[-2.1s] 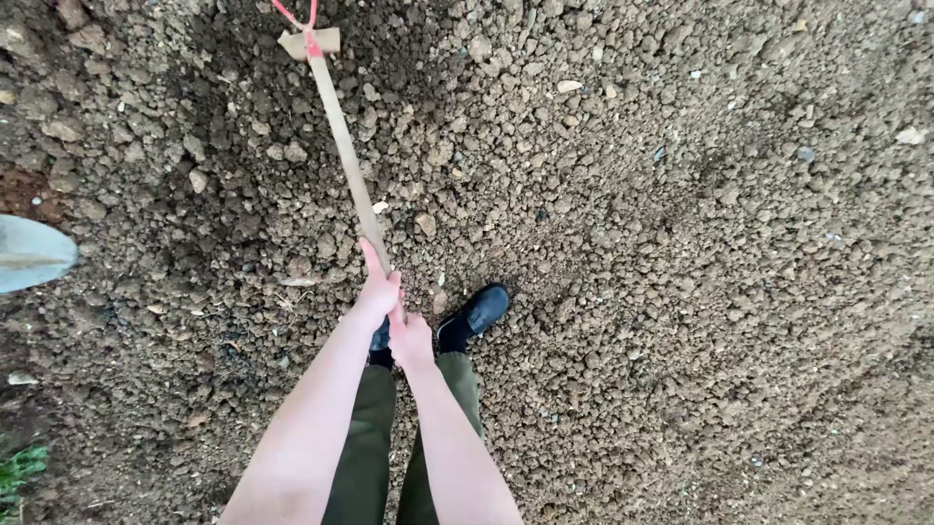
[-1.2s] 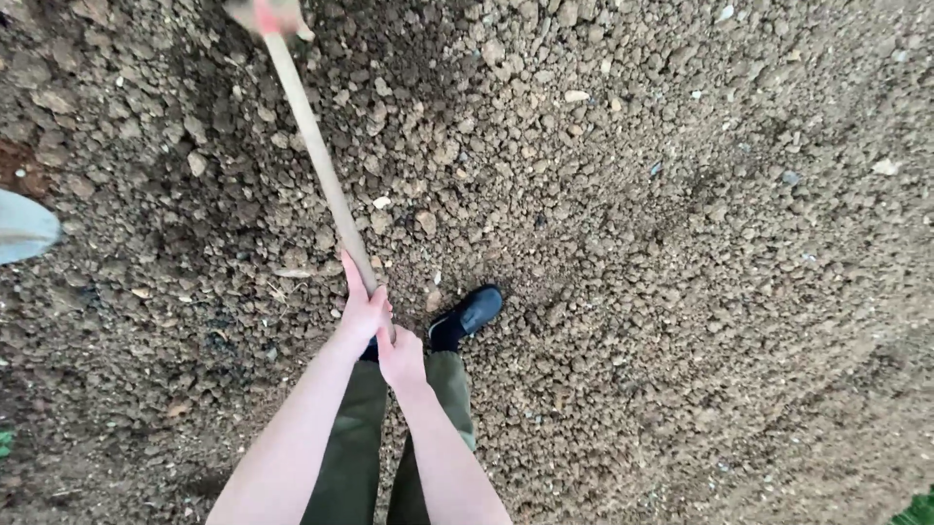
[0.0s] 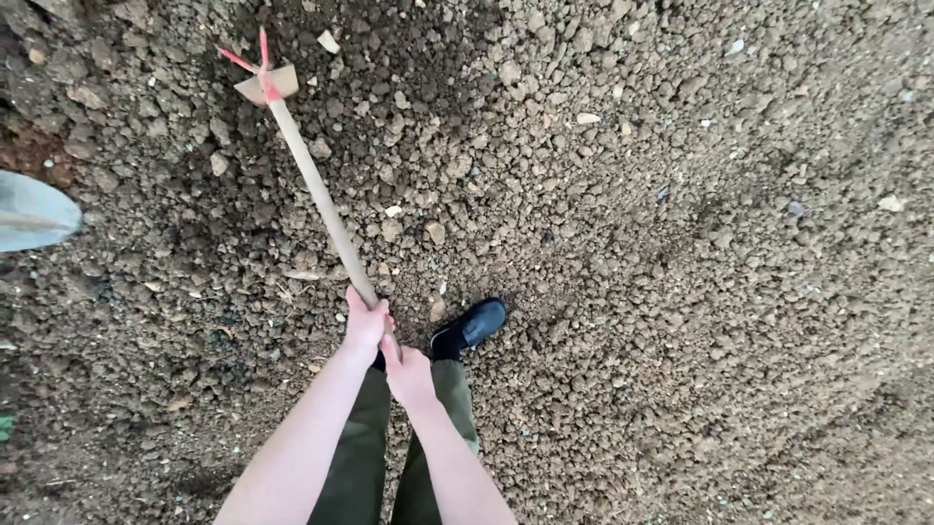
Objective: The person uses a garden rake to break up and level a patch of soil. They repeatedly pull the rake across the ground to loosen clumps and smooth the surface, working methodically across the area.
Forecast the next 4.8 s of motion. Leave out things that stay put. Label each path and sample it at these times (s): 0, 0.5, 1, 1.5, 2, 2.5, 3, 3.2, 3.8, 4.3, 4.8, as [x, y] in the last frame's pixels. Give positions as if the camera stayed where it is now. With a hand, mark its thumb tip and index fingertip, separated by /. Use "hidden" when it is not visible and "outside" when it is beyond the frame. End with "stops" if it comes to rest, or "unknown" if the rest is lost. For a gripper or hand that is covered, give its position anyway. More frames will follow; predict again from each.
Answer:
wooden-handled hoe rake with red prongs: [318, 193] [382, 167] [397, 157] [430, 91] [451, 23] [504, 46] [507, 54] [491, 33] [481, 72] [501, 92] [509, 55]
left hand: [383, 300]/[354, 283] [429, 315]/[389, 268] [448, 300]/[431, 283] [465, 217]/[447, 203] [505, 140]/[469, 97] [576, 191]/[527, 142] [565, 166]/[526, 120] [559, 174]/[518, 130] [542, 190]/[503, 161] [558, 212]/[523, 183] [562, 214]/[527, 174]
right hand: [385, 339]/[389, 369] [415, 345]/[411, 351] [434, 331]/[432, 362] [456, 273]/[459, 278] [486, 186]/[487, 197] [555, 235]/[549, 226] [537, 200]/[528, 224] [543, 210]/[541, 228] [530, 224]/[529, 238] [539, 258]/[532, 264] [546, 241]/[544, 264]

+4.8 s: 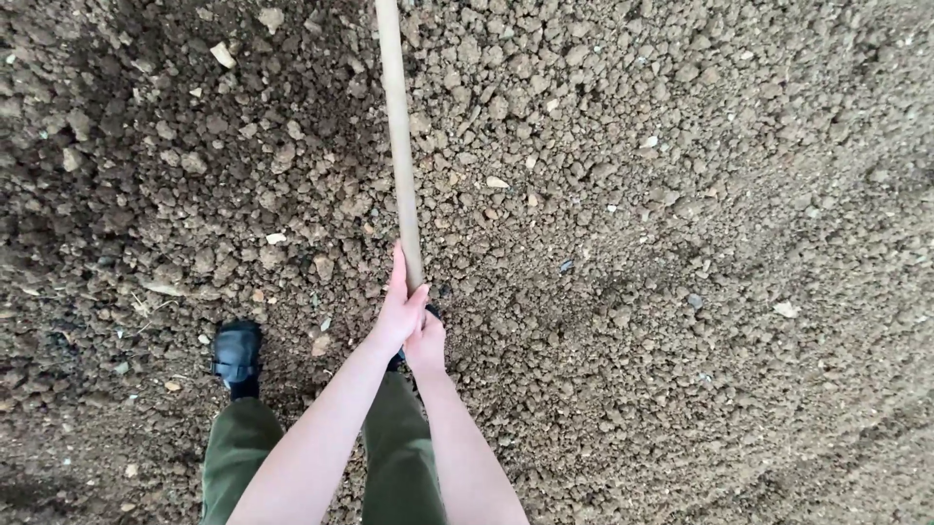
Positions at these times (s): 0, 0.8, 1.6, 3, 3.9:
wooden-handled hoe rake with red prongs: [398, 117] [393, 188] [386, 208] [401, 149] [424, 120]
left hand: [426, 288]/[395, 242] [427, 321]/[400, 281] [435, 337]/[417, 314] [439, 280]/[424, 244] [454, 269]/[423, 225]
right hand: [419, 308]/[412, 331] [412, 347]/[412, 379] [424, 366]/[425, 394] [418, 322]/[418, 331] [433, 300]/[426, 319]

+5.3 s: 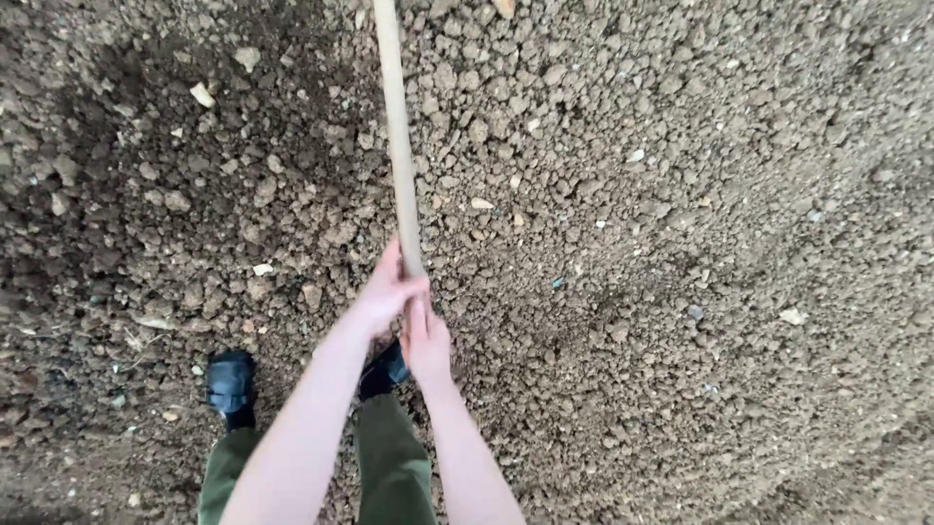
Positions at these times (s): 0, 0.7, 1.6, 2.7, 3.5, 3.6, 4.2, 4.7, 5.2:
wooden-handled hoe rake with red prongs: [397, 124] [344, 112] [345, 199] [369, 154] [337, 150] [362, 183] [306, 152] [324, 214] [308, 216]
left hand: [440, 285]/[409, 232] [384, 234]/[351, 186] [371, 342]/[346, 295] [411, 277]/[380, 227] [392, 319]/[350, 256] [399, 322]/[366, 264] [372, 350]/[328, 295] [370, 357]/[334, 304] [353, 350]/[316, 297]
right hand: [421, 299]/[406, 329] [379, 271]/[367, 289] [366, 377]/[352, 398] [399, 309]/[404, 322] [372, 340]/[379, 338] [369, 348]/[372, 364] [363, 373]/[357, 375] [363, 385]/[362, 401] [335, 380]/[337, 393]

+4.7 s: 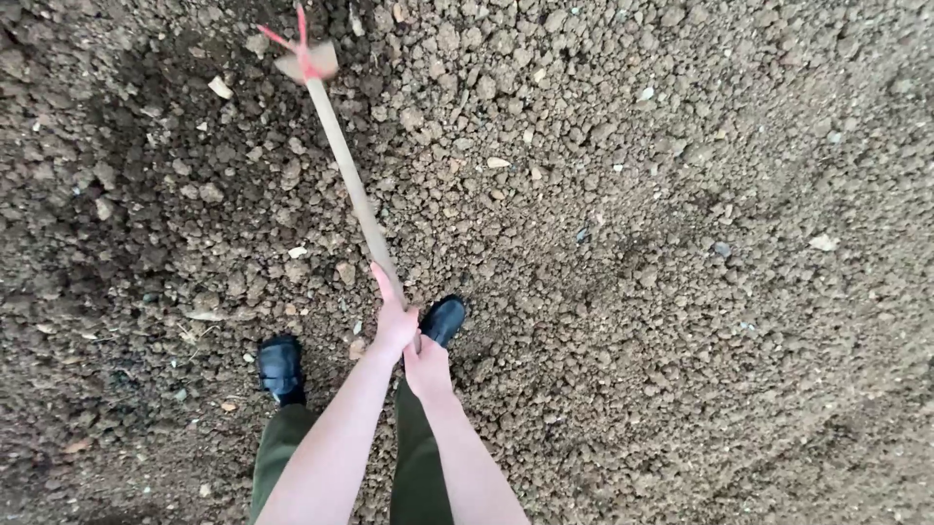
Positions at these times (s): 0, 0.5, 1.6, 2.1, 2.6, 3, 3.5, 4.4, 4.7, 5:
wooden-handled hoe rake with red prongs: [352, 179] [339, 181] [345, 197] [358, 192] [357, 164] [384, 195] [374, 121] [374, 147] [412, 203] [375, 158]
left hand: [413, 310]/[373, 264] [398, 303]/[357, 256] [366, 314]/[340, 274] [379, 307]/[351, 266] [403, 309]/[362, 264] [436, 315]/[395, 277] [431, 280]/[388, 243] [430, 299]/[388, 264] [449, 306]/[414, 283] [435, 313]/[398, 276]
right hand: [410, 338]/[411, 354] [384, 335]/[387, 349] [353, 350]/[346, 380] [367, 348]/[371, 359] [389, 351]/[393, 364] [422, 342]/[426, 361] [419, 322]/[420, 344] [421, 335]/[416, 372] [451, 335]/[446, 374] [425, 345]/[423, 378]

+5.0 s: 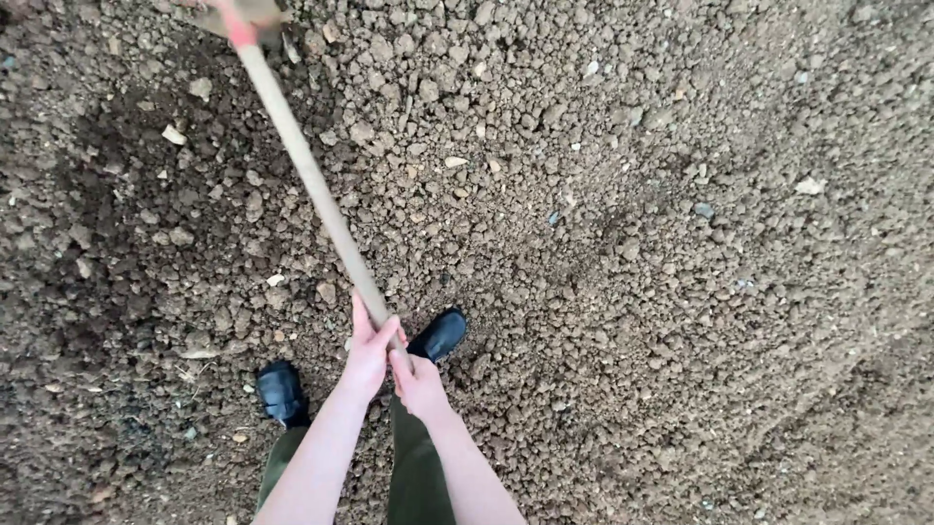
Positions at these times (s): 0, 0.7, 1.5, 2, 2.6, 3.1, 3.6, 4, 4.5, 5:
wooden-handled hoe rake with red prongs: [312, 178] [347, 200] [364, 210] [401, 228] [362, 160] [346, 132] [405, 162] [379, 155] [373, 166] [414, 191]
left hand: [397, 319]/[357, 288] [432, 316]/[393, 293] [434, 314]/[395, 294] [446, 308]/[410, 282] [414, 255]/[378, 225] [426, 244]/[382, 212] [453, 252]/[418, 218] [444, 267]/[408, 234] [430, 280]/[396, 249] [451, 287]/[423, 251]
right hand: [393, 352]/[396, 384] [430, 350]/[438, 379] [446, 375]/[455, 403] [454, 350]/[457, 383] [411, 292]/[412, 326] [431, 302]/[432, 316] [440, 297]/[439, 331] [441, 319]/[439, 344] [433, 334]/[433, 350] [447, 328]/[443, 360]

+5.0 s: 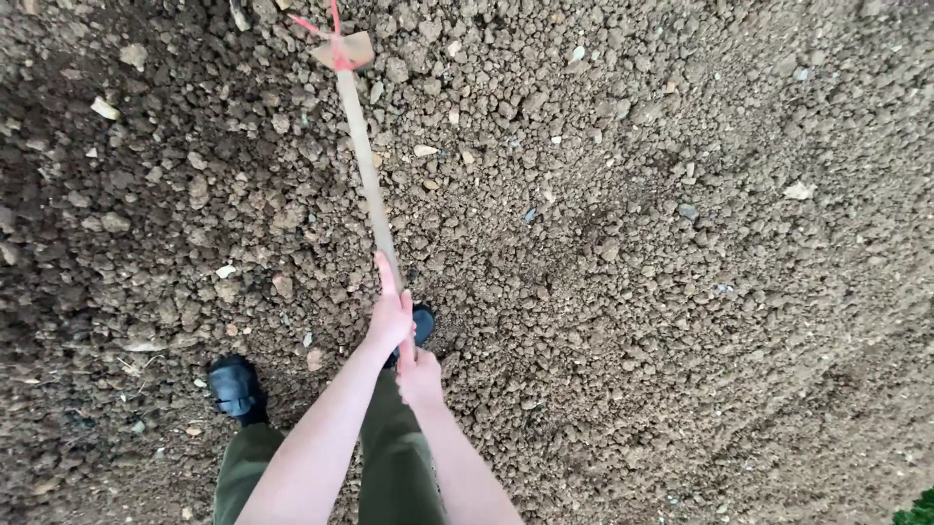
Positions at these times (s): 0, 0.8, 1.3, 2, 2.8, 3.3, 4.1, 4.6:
wooden-handled hoe rake with red prongs: [371, 187] [368, 196] [342, 208] [270, 127] [288, 168] [290, 145] [257, 41] [279, 84]
left hand: [410, 293]/[379, 253] [400, 311]/[371, 267] [376, 306]/[346, 262] [328, 245]/[285, 202] [367, 304]/[319, 268] [368, 287]/[333, 268] [326, 160]/[276, 121] [351, 230]/[306, 188]
right hand: [404, 337]/[398, 372] [391, 359]/[374, 391] [366, 345]/[359, 390] [328, 288]/[323, 324] [362, 349]/[362, 356] [365, 342]/[369, 350] [322, 224]/[333, 237] [359, 283]/[359, 300]

